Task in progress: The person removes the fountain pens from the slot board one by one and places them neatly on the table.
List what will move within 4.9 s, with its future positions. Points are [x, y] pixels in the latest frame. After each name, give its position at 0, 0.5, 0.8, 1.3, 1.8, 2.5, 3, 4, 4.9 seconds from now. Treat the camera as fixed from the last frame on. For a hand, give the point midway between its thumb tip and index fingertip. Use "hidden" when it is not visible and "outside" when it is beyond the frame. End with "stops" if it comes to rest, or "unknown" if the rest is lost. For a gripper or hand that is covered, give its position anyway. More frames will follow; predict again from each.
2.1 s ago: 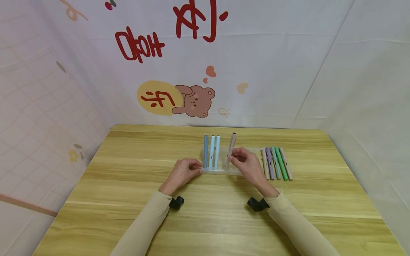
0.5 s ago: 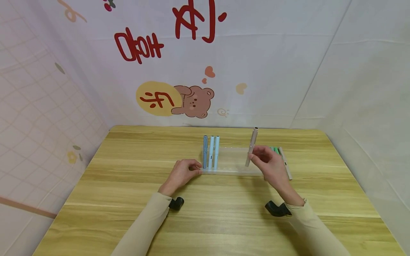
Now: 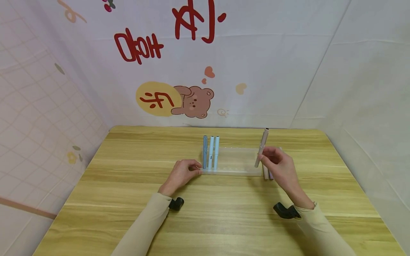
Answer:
beige fountain pen: [261, 148] [273, 147] [279, 147] [288, 148] [294, 149] [299, 152] [300, 154] [297, 157] [293, 162]
right hand: [261, 154] [273, 154] [278, 154] [287, 155] [294, 155] [301, 158] [302, 159] [299, 161] [295, 166]

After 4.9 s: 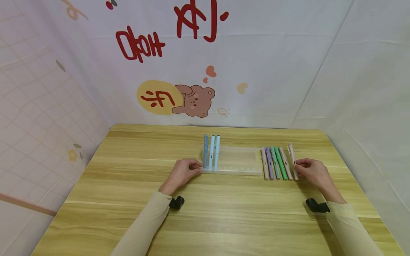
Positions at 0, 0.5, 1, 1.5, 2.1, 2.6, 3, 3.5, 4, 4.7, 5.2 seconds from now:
right hand: [296, 166] [294, 166] [294, 167] [293, 167] [294, 167] [295, 163] [296, 159] [289, 155] [275, 157] [249, 160] [233, 161]

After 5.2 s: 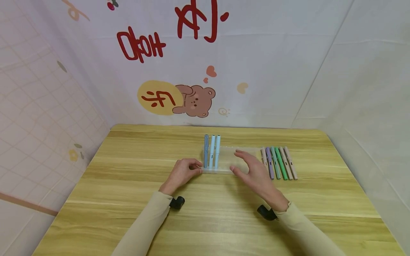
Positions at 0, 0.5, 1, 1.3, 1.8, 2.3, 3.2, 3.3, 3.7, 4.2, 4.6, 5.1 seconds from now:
light blue fountain pen: [218, 151] [218, 151] [218, 151] [218, 151] [217, 151] [218, 152] [221, 149] [222, 148] [228, 148] [237, 150] [247, 151] [260, 152]
right hand: [233, 161] [223, 161] [217, 160] [217, 159] [216, 158] [217, 158] [220, 153] [221, 153] [226, 154] [236, 156] [245, 157] [260, 158]

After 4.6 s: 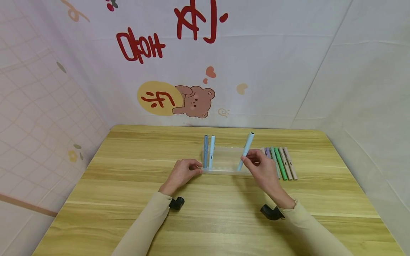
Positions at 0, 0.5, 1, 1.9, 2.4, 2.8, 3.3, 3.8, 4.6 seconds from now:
light blue fountain pen: [246, 151] [260, 152] [272, 152] [286, 154] [294, 153] [299, 155] [302, 156] [303, 159] [299, 161]
right hand: [244, 158] [259, 158] [271, 158] [287, 158] [296, 158] [301, 158] [305, 159] [306, 161] [302, 163]

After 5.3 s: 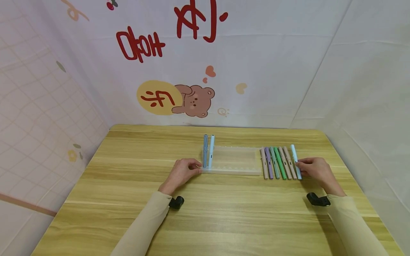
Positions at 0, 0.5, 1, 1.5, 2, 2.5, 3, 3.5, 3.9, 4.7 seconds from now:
right hand: [299, 164] [299, 164] [298, 165] [299, 165] [299, 165] [301, 159] [277, 154] [250, 157] [234, 160] [214, 160]

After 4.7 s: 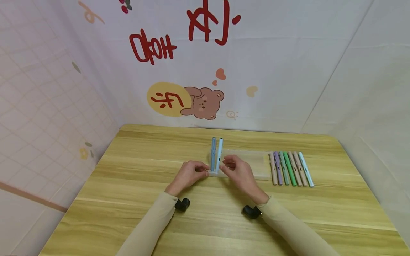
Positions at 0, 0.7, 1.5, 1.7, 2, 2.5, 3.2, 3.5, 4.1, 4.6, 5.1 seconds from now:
light blue fountain pen: [219, 155] [219, 154] [222, 152] [222, 151] [226, 148] [235, 146] [254, 147] [264, 148] [283, 153] [300, 156] [313, 156]
right hand: [222, 164] [218, 161] [221, 157] [222, 155] [226, 153] [234, 150] [254, 152] [263, 153] [283, 158] [300, 161] [313, 162]

